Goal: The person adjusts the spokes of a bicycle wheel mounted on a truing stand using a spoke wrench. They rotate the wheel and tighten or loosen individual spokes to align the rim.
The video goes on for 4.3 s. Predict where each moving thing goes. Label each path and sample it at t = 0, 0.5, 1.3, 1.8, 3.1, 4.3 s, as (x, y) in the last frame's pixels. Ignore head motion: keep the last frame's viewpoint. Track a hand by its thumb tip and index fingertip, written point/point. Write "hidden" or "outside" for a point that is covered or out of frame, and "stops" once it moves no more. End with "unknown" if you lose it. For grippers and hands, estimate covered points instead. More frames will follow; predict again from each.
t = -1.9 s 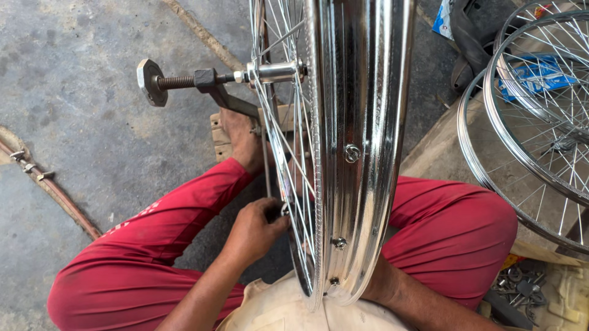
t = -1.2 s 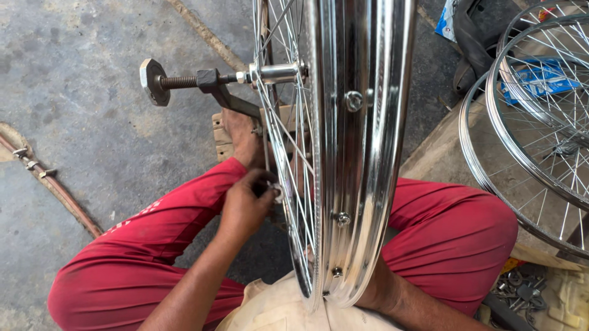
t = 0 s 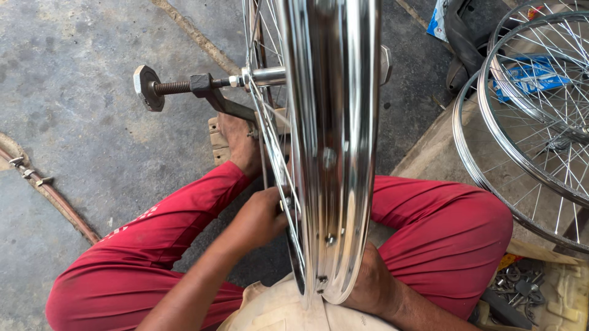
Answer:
chrome spoked bicycle wheel: (318, 147) (312, 149) (313, 163) (315, 168) (324, 169) (316, 157)
small metal spoke wrench: (283, 204) (282, 216) (280, 236) (281, 230) (279, 243) (263, 210)
left hand: (290, 215)/(295, 199) (289, 211)/(285, 199) (296, 251)/(297, 233) (288, 239)/(290, 218) (282, 247)/(291, 235) (266, 222)/(260, 204)
right hand: (316, 278)/(317, 267) (315, 277)/(315, 268) (313, 287)/(312, 276) (310, 280)/(306, 261) (307, 310)/(301, 282) (301, 300)/(293, 281)

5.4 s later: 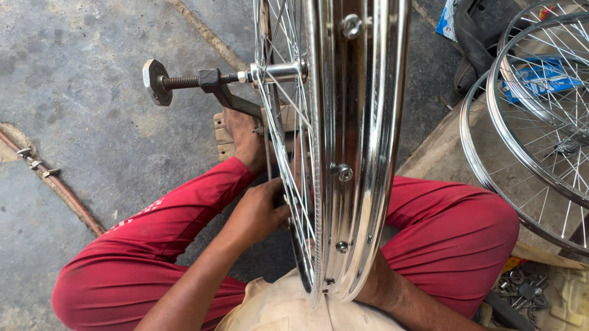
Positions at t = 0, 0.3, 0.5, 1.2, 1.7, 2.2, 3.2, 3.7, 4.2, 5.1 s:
chrome spoked bicycle wheel: (335, 144) (337, 145) (336, 147) (333, 161) (330, 192) (328, 171) (321, 171) (315, 179) (330, 171) (332, 167)
small metal spoke wrench: (285, 202) (287, 205) (292, 224) (292, 242) (292, 254) (264, 221) (259, 224) (257, 230) (277, 224) (281, 213)
left hand: (288, 208)/(289, 193) (291, 212)/(294, 201) (292, 227)/(301, 219) (295, 229)/(288, 214) (294, 262)/(294, 250) (262, 221)/(265, 209) (263, 231)/(259, 215) (261, 235)/(258, 219) (279, 230)/(279, 216) (284, 222)/(283, 204)
right hand: (324, 273)/(320, 256) (319, 275)/(313, 255) (317, 293)/(316, 262) (326, 292)/(325, 279) outside/(322, 321) (317, 274)/(313, 260) (312, 276)/(304, 260) (303, 293)/(300, 274) (312, 277)/(302, 255) (314, 271)/(303, 254)

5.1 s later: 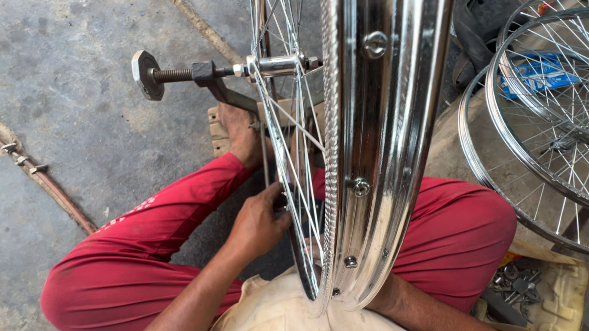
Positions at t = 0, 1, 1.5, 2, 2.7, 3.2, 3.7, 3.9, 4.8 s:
chrome spoked bicycle wheel: (350, 147) (342, 148) (340, 142) (330, 146) (337, 145) (327, 141) (350, 150) stops
small metal spoke wrench: (284, 202) (285, 209) (290, 226) (282, 208) (294, 233) (280, 206) (289, 210) (276, 197) (285, 207)
left hand: (287, 214)/(287, 192) (282, 209)/(283, 196) (289, 227)/(298, 215) (290, 216)/(284, 205) (300, 248)/(306, 231) (286, 210)/(279, 192) (288, 215)/(289, 200) (277, 197)/(277, 187) (290, 215)/(285, 196)
right hand: (324, 276)/(310, 254) (322, 298)/(320, 273) (324, 291)/(323, 271) (313, 274)/(310, 260) (326, 300)/(324, 280) (316, 271)/(310, 254) (329, 280)/(322, 257) (326, 276)/(322, 258) (323, 274)/(316, 256)

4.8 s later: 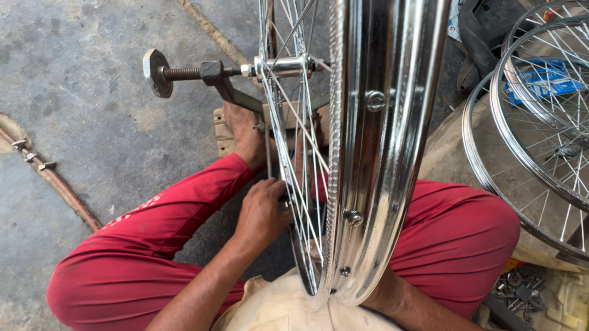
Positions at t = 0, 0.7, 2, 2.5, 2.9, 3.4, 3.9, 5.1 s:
chrome spoked bicycle wheel: (351, 145) (340, 142) (344, 137) (357, 135) (355, 119) (356, 119) (349, 132) (325, 146)
small metal spoke wrench: (286, 203) (283, 198) (282, 204) (284, 197) (277, 183) (280, 191) (286, 219) (276, 209)
left hand: (291, 211)/(286, 193) (291, 203)/(301, 194) (282, 203)/(289, 204) (283, 201)/(287, 188) (281, 189)/(277, 175) (291, 201)/(290, 186) (294, 233)/(293, 212) (284, 221)/(286, 203)
right hand: (322, 273)/(315, 254) (315, 276)/(310, 255) (317, 304)/(317, 279) (320, 301)/(322, 273) (315, 294)/(314, 260) (321, 304)/(323, 264) (320, 277)/(310, 256) (308, 264)/(298, 240)

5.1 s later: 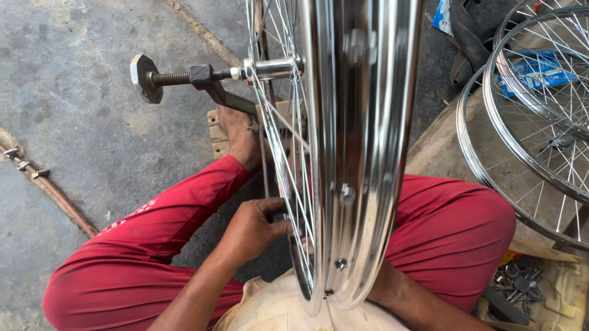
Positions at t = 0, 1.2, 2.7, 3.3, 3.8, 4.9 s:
chrome spoked bicycle wheel: (337, 147) (326, 187) (325, 173) (324, 169) (329, 167) (340, 173)
left hand: (296, 230)/(297, 210) (278, 267)/(279, 263) (286, 217)/(306, 223) (265, 224)/(264, 240) (274, 237)/(269, 236) (266, 241)/(263, 232)
right hand: (324, 278)/(312, 251) (318, 232)/(306, 233) (318, 231)/(308, 213) (325, 242)/(323, 231) (307, 243)/(304, 237) (307, 257)/(303, 249)

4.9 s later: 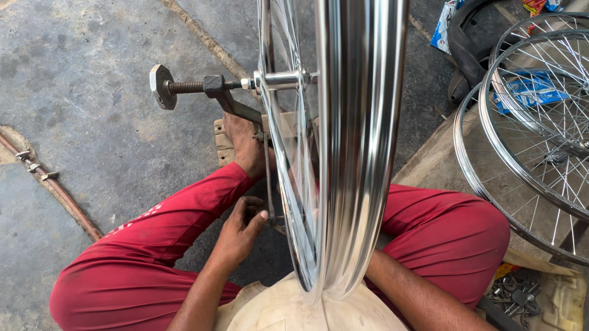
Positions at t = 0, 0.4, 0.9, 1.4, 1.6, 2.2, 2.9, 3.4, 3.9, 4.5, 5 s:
chrome spoked bicycle wheel: (336, 147) (331, 148) (320, 150) (338, 153) (335, 153) (334, 155) (332, 156) (330, 157) (336, 159) (337, 162) (342, 162)
left hand: (265, 213)/(262, 207) (265, 213)/(263, 213) (261, 212)/(259, 215) (260, 213)/(253, 224) (263, 217)/(260, 222) (258, 218)/(255, 214) (281, 274)/(279, 251) (283, 279)/(283, 259) (282, 280)/(280, 260) (289, 295)/(279, 273) (285, 285)/(281, 264)
right hand: (305, 230)/(301, 223) (304, 239)/(300, 232) (301, 239)/(297, 232) (307, 218)/(303, 211) (305, 222)/(301, 214) (303, 225)/(299, 216) (304, 228)/(301, 219) (306, 232)/(302, 222) (306, 237)/(302, 226) (312, 229)/(308, 218) (292, 217)/(291, 206)

